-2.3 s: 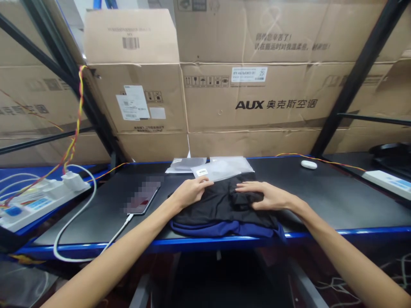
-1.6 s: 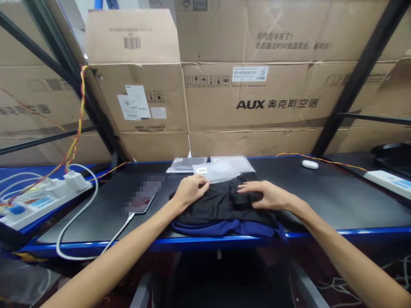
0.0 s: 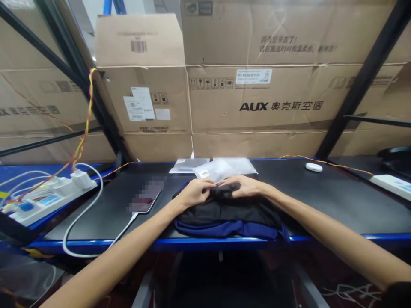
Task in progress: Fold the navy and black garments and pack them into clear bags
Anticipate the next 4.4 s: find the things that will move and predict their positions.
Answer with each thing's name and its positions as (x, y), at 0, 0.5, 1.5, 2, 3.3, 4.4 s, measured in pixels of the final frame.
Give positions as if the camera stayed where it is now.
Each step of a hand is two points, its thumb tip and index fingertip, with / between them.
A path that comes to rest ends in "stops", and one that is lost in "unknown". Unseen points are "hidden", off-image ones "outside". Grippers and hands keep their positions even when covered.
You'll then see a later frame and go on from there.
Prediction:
black garment: (224, 189) (220, 181) (218, 178) hidden (220, 177) (226, 173)
clear plastic bag: (217, 170) (220, 169) (220, 172) (221, 172) (222, 175) (226, 175)
left hand: (209, 190)/(219, 190) (206, 187)/(211, 187) (207, 189)/(212, 190) (207, 188)/(213, 189) (199, 183)/(207, 178) (227, 189)/(228, 187)
right hand: (232, 196)/(217, 187) (225, 185)/(214, 179) (225, 180)/(216, 174) unknown

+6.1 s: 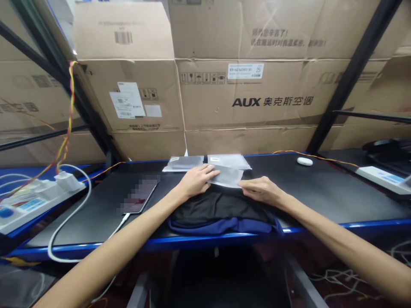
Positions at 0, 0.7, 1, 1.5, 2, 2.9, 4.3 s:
clear plastic bag: (225, 176) (188, 158) stops
black garment: (218, 204) (218, 204) (218, 204) (219, 200) (218, 199) (220, 196) (221, 199)
left hand: (208, 182)/(218, 172) (182, 166)/(185, 158) (184, 168)/(186, 157) (209, 200)/(214, 184) (209, 202)/(214, 185) (204, 172)/(206, 171) (185, 202)/(183, 207)

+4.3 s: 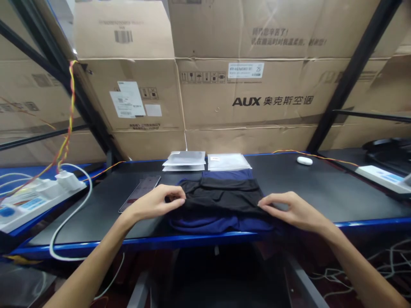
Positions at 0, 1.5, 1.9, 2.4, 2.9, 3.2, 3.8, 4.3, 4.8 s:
black garment: (222, 198) (213, 195) (233, 193) (234, 192) (230, 191) (237, 189) (248, 190) (241, 192) (242, 192)
left hand: (185, 200)/(183, 206) (182, 184)/(176, 188) (227, 186)/(223, 186) (222, 191)/(222, 190) (211, 196)/(200, 200) (216, 184)/(212, 181) (251, 210)/(249, 188) (210, 204)/(210, 186) (216, 182)/(217, 174)
right hand: (264, 207)/(261, 209) (224, 210)/(216, 194) (247, 201)/(240, 190) (253, 198)/(245, 189) (254, 199)/(246, 190) (267, 196)/(258, 184) (270, 192)/(261, 183) (246, 205)/(233, 187) (247, 210)/(233, 188)

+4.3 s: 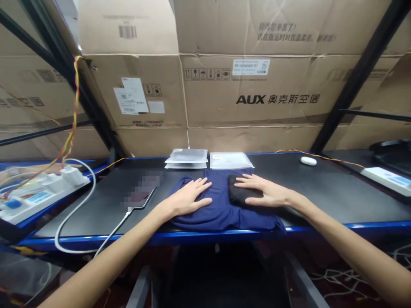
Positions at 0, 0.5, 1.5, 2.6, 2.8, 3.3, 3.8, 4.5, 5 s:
black garment: (243, 191) (244, 191) (243, 191) (230, 189) (228, 187) (222, 179) (220, 178) (221, 177) (220, 174)
clear plastic bag: (231, 160) (231, 160) (225, 167) (225, 170) stops
left hand: (211, 202)/(212, 184) (218, 180)/(219, 173) (210, 185)/(221, 182) (215, 183)/(220, 177) (214, 182)/(219, 177) (213, 184)/(217, 182) (212, 185)/(215, 185) stops
right hand: (248, 203)/(235, 185) (248, 208)/(235, 186) (251, 203)/(235, 187) (236, 200)/(221, 187) (232, 196)/(220, 184) (224, 179)/(224, 178) (220, 180)/(221, 180) (229, 182)/(223, 181) (226, 183)/(220, 172)

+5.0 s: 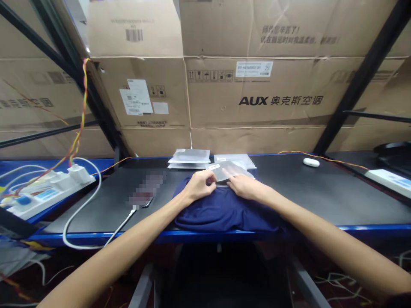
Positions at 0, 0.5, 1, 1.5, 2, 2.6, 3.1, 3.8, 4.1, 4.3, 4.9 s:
clear plastic bag: (229, 171) (229, 172) (229, 174) (226, 175) (226, 174) (229, 179) (233, 181) (194, 150) (193, 151) stops
left hand: (213, 184)/(216, 184) (208, 181)/(217, 178) (206, 184)/(219, 180) (226, 191)/(233, 187) (236, 192)/(235, 192) (205, 182)/(203, 185) (216, 187)/(227, 175) (189, 154)/(193, 146) (194, 160)/(194, 150) (196, 161)/(198, 151) (214, 199)/(219, 181)
right hand: (228, 184)/(222, 173) (232, 191)/(225, 183) (253, 185)/(244, 182) (246, 189)/(239, 189) (245, 193)/(236, 192) (255, 196)/(245, 195) (255, 196)/(245, 194) (247, 200)/(240, 194) (245, 200)/(239, 194) (240, 197)/(234, 190) (232, 199)/(225, 182)

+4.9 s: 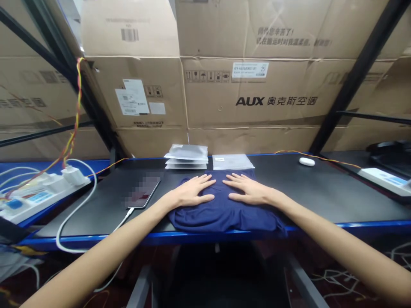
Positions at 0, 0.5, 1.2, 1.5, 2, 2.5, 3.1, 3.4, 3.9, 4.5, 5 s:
navy garment: (222, 204) (223, 204) (223, 202) (223, 205) (223, 202) (222, 203) (223, 193) (224, 194) (222, 182) (216, 182) (212, 182)
left hand: (212, 199)/(217, 181) (211, 199)/(216, 181) (208, 182)/(209, 176) (206, 179)/(206, 179) (202, 173)/(204, 171) (199, 189)/(203, 191) (191, 215)/(196, 205) (192, 211)/(195, 208) (194, 178)/(191, 181) (190, 182)/(175, 183) (180, 182)/(181, 177)
right hand: (230, 199)/(222, 182) (230, 197)/(222, 182) (248, 169)/(246, 169) (248, 174)/(246, 174) (249, 168)/(246, 168) (250, 189)/(243, 187) (257, 205)/(258, 201) (266, 212)/(262, 209) (256, 183)/(258, 182) (236, 181)/(231, 176) (213, 193)/(205, 184)

